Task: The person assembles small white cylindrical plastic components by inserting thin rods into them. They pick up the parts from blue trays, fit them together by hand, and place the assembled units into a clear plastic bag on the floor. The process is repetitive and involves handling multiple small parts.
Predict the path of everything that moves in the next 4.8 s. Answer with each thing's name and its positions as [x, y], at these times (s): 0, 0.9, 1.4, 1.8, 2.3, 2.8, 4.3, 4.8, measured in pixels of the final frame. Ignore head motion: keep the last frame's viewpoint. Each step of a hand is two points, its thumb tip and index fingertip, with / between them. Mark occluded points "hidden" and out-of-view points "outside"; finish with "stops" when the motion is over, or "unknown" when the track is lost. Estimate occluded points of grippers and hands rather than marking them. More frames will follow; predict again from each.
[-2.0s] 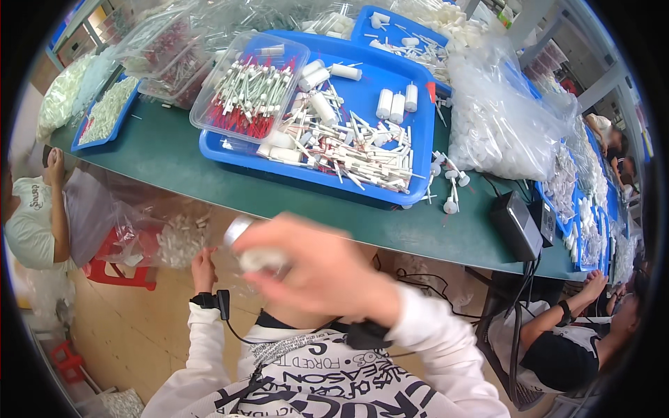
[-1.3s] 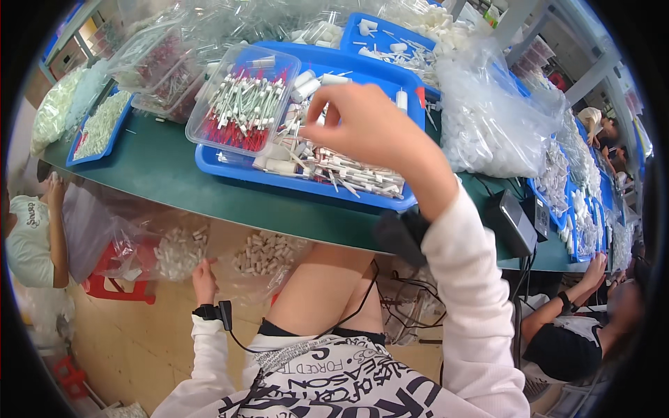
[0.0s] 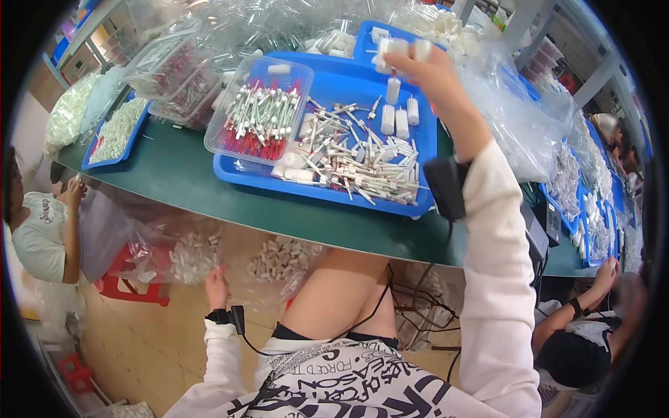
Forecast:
bunch of white cylinders with rods: [400, 118] [400, 118] [389, 108] [420, 81] [399, 70] hidden hidden hidden
clear plastic bag of white parts: [192, 254] [193, 255] [190, 255] [193, 256] [195, 254] [189, 253] [209, 241] hidden
left hand: [218, 265]/[229, 267] [215, 268]/[225, 269] [215, 269]/[226, 271] [219, 267]/[228, 270] [218, 270]/[228, 273] [214, 271]/[225, 276] [201, 242]/[202, 232] [350, 144]/[347, 122]
right hand: [391, 61]/[397, 56] [267, 303]/[267, 272] [378, 122]/[397, 100] [405, 105]/[406, 82] [400, 81]/[403, 45] [255, 282]/[242, 272] [304, 131]/[312, 113] [355, 94]/[368, 82]

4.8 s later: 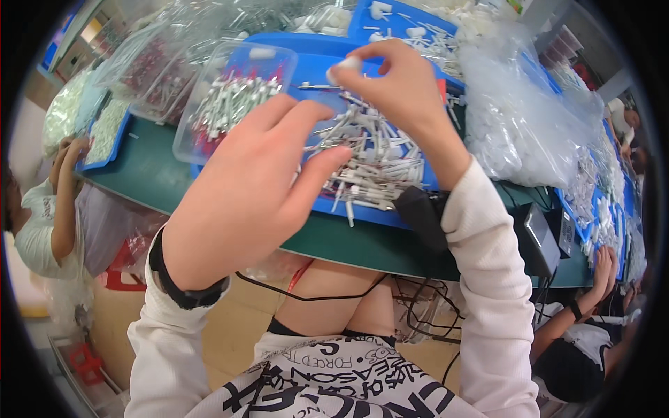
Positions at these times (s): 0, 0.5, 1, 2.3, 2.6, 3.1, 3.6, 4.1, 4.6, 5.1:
white plastic cylinder: [345, 70] [457, 107] [455, 109] [452, 113] [452, 108] [447, 118] [452, 116] [449, 110] [443, 118] [354, 35]
thin white rod with grey cap: hidden hidden [416, 119] [409, 105] [412, 98] [415, 106] [416, 97] [418, 98] [419, 110] [332, 44]
left hand: [327, 155]/[325, 123] [389, 162]/[402, 141] [403, 129]/[413, 114] [408, 105]/[411, 68] [414, 97]/[405, 50] [408, 93]/[407, 65] [408, 105]/[400, 59] [411, 112]/[412, 89] [414, 120]/[417, 95] [357, 45]/[348, 31]
right hand: [343, 82]/[362, 66] [446, 104]/[444, 97] [446, 110]/[442, 93] [455, 113]/[443, 102] [452, 121]/[446, 98] [449, 129]/[442, 105] [451, 132]/[451, 104] [449, 126]/[446, 99] [442, 135]/[443, 104] [402, 154]/[404, 127]

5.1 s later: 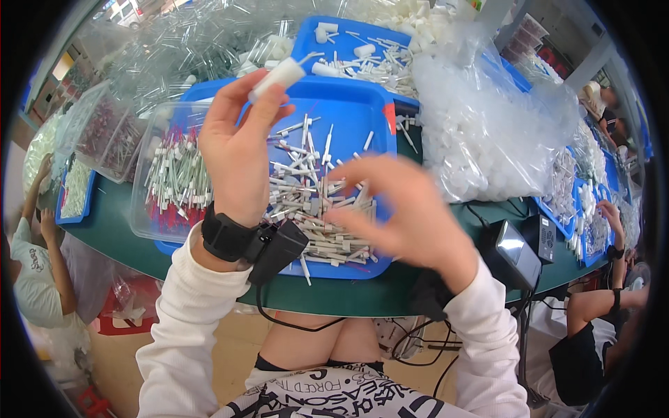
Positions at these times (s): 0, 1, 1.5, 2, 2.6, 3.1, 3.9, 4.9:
white plastic cylinder: [279, 79] [239, 53] [293, 87] [330, 111] [339, 127] [274, 103] [269, 119] [264, 109]
thin white rod with grey cap: [257, 95] [264, 99] [266, 101] [300, 117] [312, 129] [258, 119] [250, 133] [248, 123]
clear plastic tube: hidden hidden hidden [399, 120] [392, 139] hidden hidden hidden
left hand: [282, 92]/[274, 74] [222, 74]/[213, 55] [287, 95]/[281, 74] [325, 121]/[326, 97] [339, 135]/[339, 116] [271, 104]/[272, 95] [264, 132]/[255, 113] [254, 117]/[246, 103]
right hand: [345, 205]/[343, 176] [385, 66]/[374, 58] [378, 83]/[377, 80] [395, 138]/[389, 104] [390, 153]/[390, 124] [385, 39]/[399, 37] [271, 39]/[265, 17] [256, 37]/[266, 3]

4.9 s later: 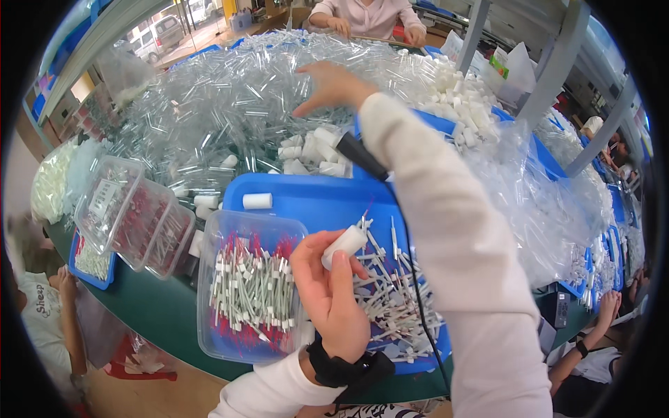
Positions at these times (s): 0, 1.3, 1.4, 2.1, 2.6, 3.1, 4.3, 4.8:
white plastic cylinder: [346, 246] [349, 245] [349, 246] [331, 245] [343, 242] [350, 240] [329, 243] [333, 251]
thin white rod with grey cap: [329, 260] [330, 258] [330, 258] [312, 257] [318, 249] [327, 247] [305, 253] [310, 257]
handful of clear plastic tubes: [305, 92] [408, 141] [408, 141] hidden hidden hidden hidden hidden
handful of clear plastic tubes: hidden hidden hidden [235, 153] [320, 94] hidden hidden hidden
left hand: [338, 256]/[322, 234] [341, 254]/[325, 232] [344, 253]/[329, 230] [320, 256]/[304, 231] [326, 247]/[307, 221] [330, 245]/[305, 220] [312, 248]/[288, 219] [311, 259]/[286, 226]
right hand: [299, 119]/[305, 74] [415, 137]/[396, 112] [395, 131]/[380, 103] [259, 164]/[239, 149] [332, 112]/[320, 100] [283, 155]/[275, 105] [414, 97]/[408, 81] [442, 117]/[451, 106]

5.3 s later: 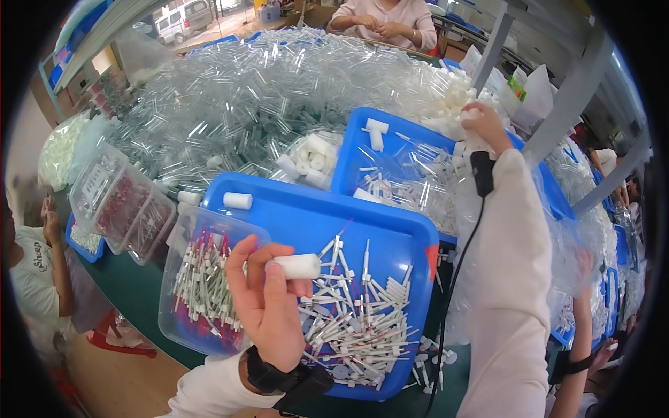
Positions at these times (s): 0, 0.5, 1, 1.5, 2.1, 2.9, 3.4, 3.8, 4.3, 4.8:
white plastic cylinder: [298, 266] [292, 265] [302, 266] [302, 265] [306, 269] stops
thin white rod with grey cap: [272, 268] [266, 267] [276, 267] [276, 266] [280, 270] [283, 270] stops
handful of white cylinders: [469, 115] [386, 170] stops
handful of white cylinders: hidden hidden [452, 123] [427, 130] hidden hidden hidden hidden hidden hidden
left hand: [270, 268]/[255, 235] [269, 267]/[254, 235] [278, 268]/[263, 235] [279, 266]/[264, 236] [286, 272]/[269, 242] [288, 271]/[275, 239] [290, 273]/[273, 242] [291, 272]/[276, 240] [296, 268]/[284, 239] [298, 271]/[283, 241]
right hand: [464, 125]/[464, 112] [433, 103]/[437, 96] [441, 130]/[446, 117] [432, 131]/[414, 117] [362, 108]/[366, 87] [389, 67]/[404, 62] [360, 95]/[362, 101] [383, 93]/[377, 95] [376, 71]/[377, 61] [356, 103]/[353, 94]

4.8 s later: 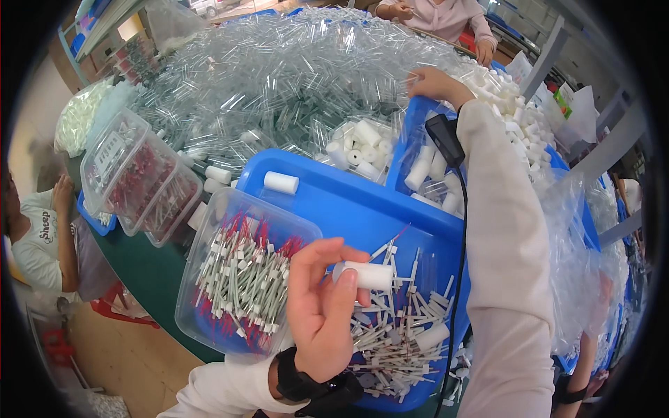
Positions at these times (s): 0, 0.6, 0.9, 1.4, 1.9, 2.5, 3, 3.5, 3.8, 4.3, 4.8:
white plastic cylinder: [368, 276] [368, 269] [371, 260] [398, 242] [409, 255] [444, 310] [414, 270] [426, 293] [434, 313] [427, 322] [453, 334]
thin white rod with grey cap: [340, 273] [339, 267] [345, 258] [371, 245] [380, 257] [418, 306] [384, 277] [396, 293] [407, 310] [404, 316] [433, 326]
clear plastic tube: hidden hidden hidden hidden hidden hidden hidden [473, 302] [479, 326] [460, 330] [460, 337]
white plastic cylinder: [432, 336] [432, 336] [432, 336] [432, 336] [432, 336] [489, 331] [456, 320] [431, 368] stops
left hand: [352, 277]/[339, 241] [351, 266]/[341, 234] [357, 257]/[353, 226] [389, 254]/[386, 229] [395, 269]/[395, 243] [429, 321]/[436, 291] [407, 288]/[399, 261] [421, 307]/[426, 279] [430, 323]/[436, 300] [424, 327]/[432, 306] [426, 334]/[441, 313]
right hand: [411, 94]/[408, 84] [477, 102]/[468, 91] [489, 168]/[472, 133] [494, 263]/[504, 223] [437, 317]/[447, 298] [481, 323]/[492, 293] [446, 295]/[465, 276] [457, 309]/[475, 287] [464, 332]/[480, 309] [449, 337]/[465, 318] [447, 344]/[465, 321]

